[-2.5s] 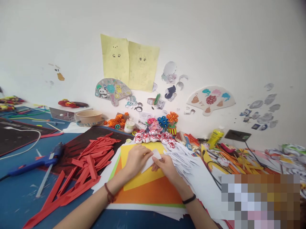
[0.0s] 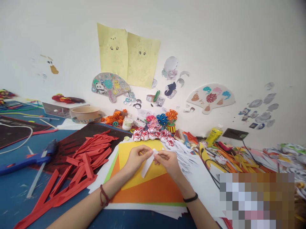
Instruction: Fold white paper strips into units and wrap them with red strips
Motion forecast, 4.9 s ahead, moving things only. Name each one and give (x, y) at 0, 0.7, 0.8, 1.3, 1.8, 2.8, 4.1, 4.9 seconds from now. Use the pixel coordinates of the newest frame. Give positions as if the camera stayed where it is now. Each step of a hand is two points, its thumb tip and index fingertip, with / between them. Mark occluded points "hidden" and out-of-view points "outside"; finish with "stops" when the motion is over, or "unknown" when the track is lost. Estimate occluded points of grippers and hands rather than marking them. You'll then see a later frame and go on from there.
white paper strip: (149, 163) (148, 164) (148, 165) (147, 168) (150, 165) (156, 161) (161, 152) (152, 158)
left hand: (154, 151)/(153, 154) (153, 152)/(153, 155) (152, 151)/(152, 156) (153, 150)/(152, 156) (153, 151)/(152, 157) (156, 155)/(155, 163) (157, 156)/(153, 167) (151, 148)/(150, 152)
right hand: (154, 155)/(154, 158) (153, 157)/(153, 160) (152, 158)/(153, 161) (152, 158)/(153, 162) (154, 156)/(156, 160) (160, 152)/(161, 155) (167, 145)/(162, 149) (153, 153)/(148, 153)

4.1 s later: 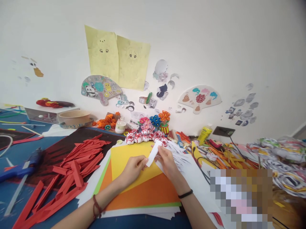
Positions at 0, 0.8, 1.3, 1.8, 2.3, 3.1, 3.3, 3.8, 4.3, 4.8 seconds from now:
white paper strip: (153, 154) (144, 161) (144, 163) (145, 162) (144, 163) (146, 166) (146, 167) (146, 168) (148, 168) (147, 146)
left hand: (149, 158)/(145, 169) (143, 151)/(143, 154) (139, 152)/(140, 154) (141, 149)/(141, 153) (144, 152)/(143, 154) (144, 152)/(143, 155) (142, 151)/(140, 156) (141, 153)/(139, 160) (142, 155)/(140, 161) (142, 149)/(138, 150)
right hand: (159, 146)/(154, 150) (145, 156)/(141, 156) (144, 158)/(144, 164) (145, 157)/(147, 165) (145, 157)/(145, 165) (145, 157)/(150, 166) (144, 159)/(149, 168) (144, 159)/(151, 168) (144, 159)/(145, 164) (146, 154)/(146, 154)

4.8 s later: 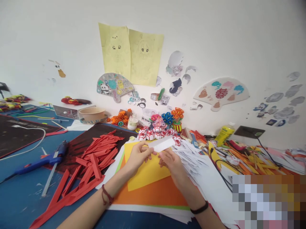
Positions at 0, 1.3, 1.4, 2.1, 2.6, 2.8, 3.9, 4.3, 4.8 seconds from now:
white paper strip: (162, 144) (162, 148) (162, 146) (164, 146) (165, 147) (165, 147) (168, 146) (165, 149) (160, 159)
left hand: (156, 148)/(152, 149) (156, 156)/(158, 158) (157, 155)/(157, 156) (158, 152)/(155, 149) (159, 153)/(155, 149) (157, 151)/(156, 153) (161, 155)/(159, 164) (158, 154)/(156, 162) (156, 151)/(157, 154)
right hand: (160, 153)/(159, 152) (162, 156)/(164, 164) (161, 156)/(161, 162) (159, 156)/(157, 156) (161, 155)/(158, 157) (161, 155)/(160, 158) (164, 153)/(163, 158) (162, 154)/(161, 159) (159, 159)/(156, 157)

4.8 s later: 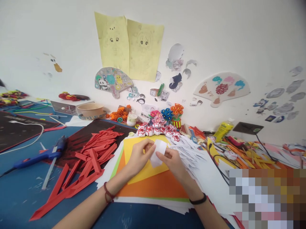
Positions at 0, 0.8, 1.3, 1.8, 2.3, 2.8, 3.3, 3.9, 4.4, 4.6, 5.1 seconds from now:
white paper strip: (158, 153) (159, 155) (160, 156) (160, 156) (159, 157) (161, 158) (159, 159) (160, 158) (161, 158) (161, 157) (162, 144)
right hand: (157, 153)/(155, 152) (158, 151)/(162, 160) (160, 150)/(163, 161) (160, 151)/(159, 158) (158, 152)/(158, 158) (159, 151)/(162, 160) (158, 153)/(161, 161) (158, 152)/(161, 160) (159, 152)/(162, 160) (158, 152)/(159, 158) (157, 150)/(156, 151)

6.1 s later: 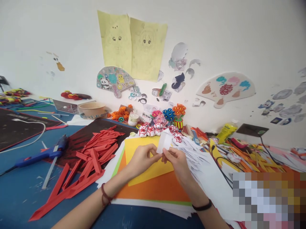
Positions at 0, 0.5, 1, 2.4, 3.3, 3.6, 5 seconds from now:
left hand: (162, 155)/(158, 155) (152, 151)/(158, 154) (158, 156)/(160, 160) (159, 151)/(152, 153) (159, 151)/(155, 155) (160, 153)/(156, 157) (159, 154)/(155, 160)
right hand: (163, 149)/(163, 157) (161, 152)/(163, 160) (162, 153)/(164, 161) (159, 153)/(157, 157) (160, 154)/(159, 159) (160, 154)/(159, 158) (165, 150)/(164, 153)

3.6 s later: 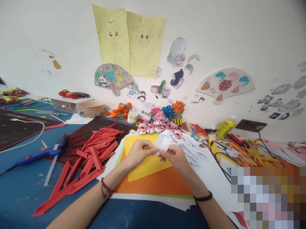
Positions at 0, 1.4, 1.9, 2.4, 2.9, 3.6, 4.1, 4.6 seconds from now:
white paper strip: (163, 142) (164, 143) (160, 149) (156, 158) stops
left hand: (160, 149)/(156, 154) (159, 151)/(155, 157) (152, 146)/(151, 148) (151, 153)/(152, 151) (152, 155)/(151, 153) (152, 151)/(153, 154) (152, 153)/(155, 153) (152, 158)/(154, 158)
right hand: (159, 150)/(159, 154) (164, 146)/(163, 149) (165, 146)/(165, 150) (162, 158)/(163, 156) (162, 157)/(165, 159) (164, 153)/(161, 156) stops

